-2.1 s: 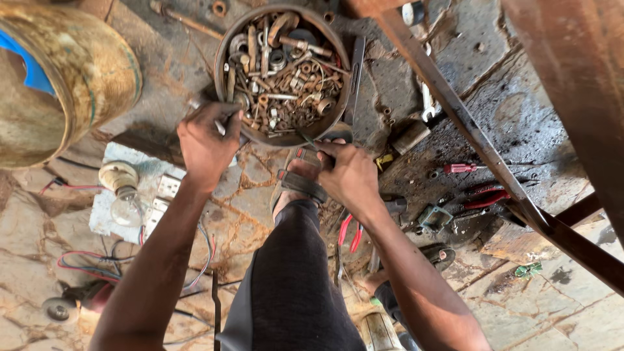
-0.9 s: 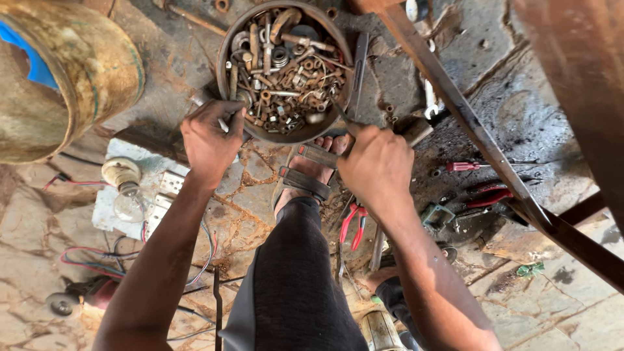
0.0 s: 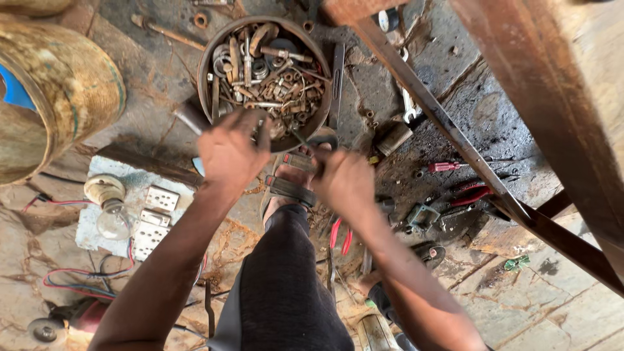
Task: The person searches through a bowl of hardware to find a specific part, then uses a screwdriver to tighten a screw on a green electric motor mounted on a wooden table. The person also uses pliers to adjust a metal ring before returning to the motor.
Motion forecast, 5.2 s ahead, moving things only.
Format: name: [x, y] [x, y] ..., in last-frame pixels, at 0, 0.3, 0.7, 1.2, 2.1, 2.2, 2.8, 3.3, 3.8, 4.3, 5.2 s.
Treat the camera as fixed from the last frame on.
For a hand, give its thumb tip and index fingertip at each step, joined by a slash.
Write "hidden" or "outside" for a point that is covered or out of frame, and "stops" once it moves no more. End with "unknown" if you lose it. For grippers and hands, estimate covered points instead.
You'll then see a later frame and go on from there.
green-handled flat screwdriver: [314, 152] [328, 161] [333, 134] [320, 157] [307, 165] [308, 169] [315, 153] [307, 170] [339, 127] [337, 136] [318, 145]
left hand: [262, 120]/[259, 113] [295, 125]/[302, 105] [289, 127]/[288, 114] [293, 128]/[288, 112] [278, 127]/[274, 122] [274, 130]/[276, 120] [270, 127]/[272, 113] [272, 133]/[277, 117] [270, 130]/[276, 117] [270, 131]/[273, 117] [269, 132]/[267, 122]
right hand: [317, 162]/[331, 161] [345, 173]/[337, 157] [333, 153]/[348, 147] [333, 169]/[325, 152] [325, 178]/[311, 162] [333, 179]/[315, 161] [329, 166]/[318, 149] [333, 185]/[317, 174] [331, 158]/[351, 157] [347, 162]/[348, 140] [339, 152]/[334, 141]

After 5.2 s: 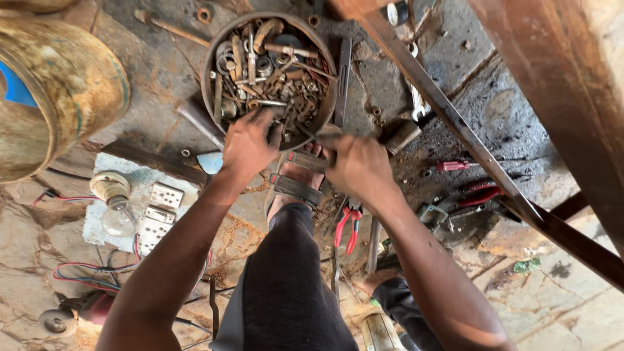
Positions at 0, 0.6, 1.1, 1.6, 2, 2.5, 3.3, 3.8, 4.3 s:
green-handled flat screwdriver: [322, 142] [336, 136] [335, 159] [344, 104] [348, 109] [445, 234] outside outside outside
left hand: [273, 129]/[270, 119] [281, 120]/[276, 110] [277, 123]/[276, 109] [282, 125]/[280, 108] [298, 124]/[298, 123] [307, 104]/[304, 100] unknown
right hand: [343, 150]/[339, 138] [355, 152]/[340, 137] [354, 162]/[338, 150] [355, 121]/[369, 120] [354, 130]/[353, 104] [453, 259]/[453, 229] outside outside outside

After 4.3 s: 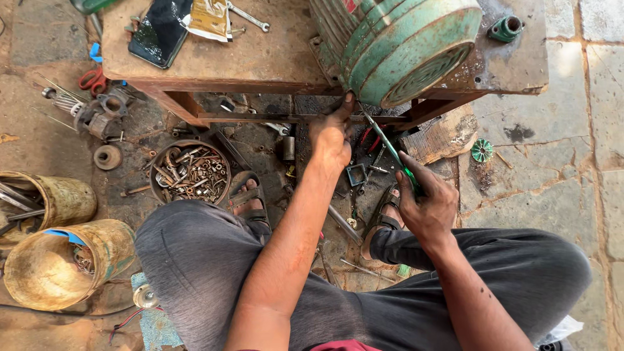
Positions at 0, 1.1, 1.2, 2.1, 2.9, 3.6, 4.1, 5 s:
green-handled flat screwdriver: [392, 151] [386, 148] [388, 144] [391, 139] [386, 138] [391, 131] [391, 133] [400, 133]
left hand: [350, 96]/[348, 97] [343, 96]/[346, 100] [343, 96]/[347, 101] [367, 104]/[376, 107] [373, 109]/[377, 106] [379, 105]/[379, 114] [380, 102]/[384, 107] [389, 103]/[386, 111]
right hand: [399, 174]/[402, 153] [393, 167]/[395, 151] [393, 165]/[394, 147] [395, 155]/[408, 153] [401, 138]/[385, 158] [395, 145]/[407, 147] [399, 143]/[403, 158] [403, 142]/[415, 146]

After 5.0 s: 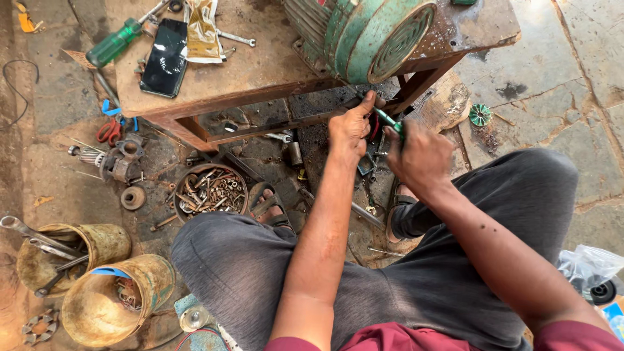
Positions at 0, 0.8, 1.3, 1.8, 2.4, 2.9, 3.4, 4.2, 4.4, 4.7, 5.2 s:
green-handled flat screwdriver: [386, 118] [382, 119] [380, 118] [382, 120] [386, 122] [380, 122] [373, 119] [367, 123] [373, 119] [378, 122] [402, 118]
left hand: [371, 93]/[372, 101] [364, 91]/[370, 94] [363, 91]/[370, 93] [363, 94]/[375, 92] [368, 91]/[373, 98] [369, 91]/[371, 101] [356, 94]/[366, 96] [328, 79]/[327, 81] [331, 76]/[331, 79] [332, 77]/[331, 78] [319, 108]/[323, 115]
right hand: [390, 126]/[403, 128] [383, 127]/[394, 123] [384, 126]/[384, 131] [385, 133]/[393, 120] [396, 114]/[399, 135] [394, 119]/[382, 139] [383, 122]/[382, 138] [378, 127]/[386, 135] [375, 139]/[399, 129] [383, 136]/[401, 131] [416, 129]/[430, 129]

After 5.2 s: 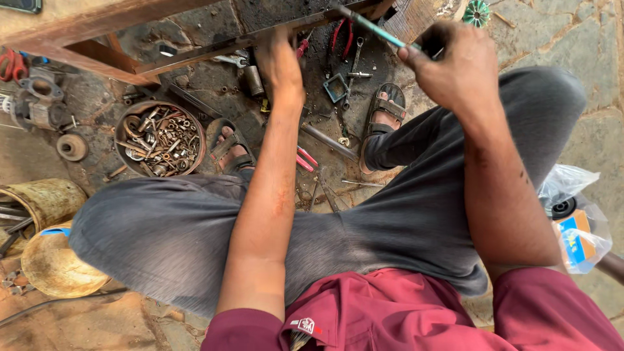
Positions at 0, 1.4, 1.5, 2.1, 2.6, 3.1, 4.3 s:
green-handled flat screwdriver: [384, 35] [372, 126] [365, 126] [353, 140] [356, 145] [347, 143] [316, 36]
left hand: [279, 31]/[287, 41] [150, 97]/[157, 91] [163, 109]/[168, 103] [205, 119]/[208, 120] [195, 125]/[191, 121] [211, 124]/[211, 125] [168, 32]/[187, 37]
right hand: [402, 49]/[420, 48] [375, 128]/[389, 125] [370, 128]/[383, 124] [359, 144]/[369, 135] [365, 150]/[373, 142] [354, 147]/[363, 140] [312, 77]/[311, 81]

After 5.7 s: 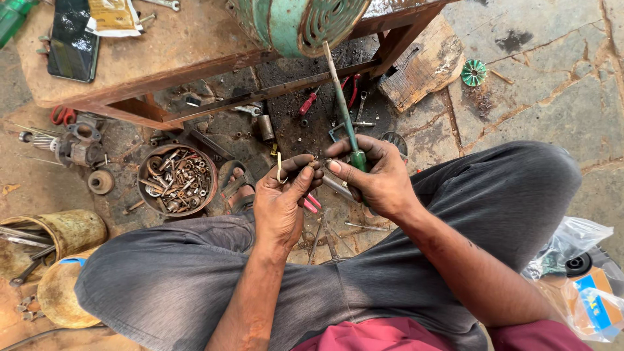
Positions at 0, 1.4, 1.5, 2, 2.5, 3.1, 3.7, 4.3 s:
green-handled flat screwdriver: [344, 109] [334, 122] [332, 125] [321, 145] [323, 130] [337, 138] [337, 141] [334, 136]
curved pale wire loop: [279, 170] [310, 168] [312, 170] [324, 175] [306, 171] [307, 170] [321, 173] [312, 172]
small metal screw: [320, 163] [330, 170] [330, 172] [331, 175] [320, 171] [324, 173] stops
left hand: [308, 172]/[308, 157] [316, 179]/[318, 170] [315, 181]/[320, 170] [309, 191]/[319, 171] [310, 179]/[309, 171] [317, 179]/[315, 166] [314, 182]/[317, 171] [319, 179]/[316, 168]
right hand: [331, 167]/[330, 157] [334, 177]/[335, 168] [333, 180]/[335, 172] [335, 181]/[338, 167] [330, 175]/[326, 171] [330, 181]/[332, 159] [339, 183]/[335, 167] [338, 183]/[338, 171]

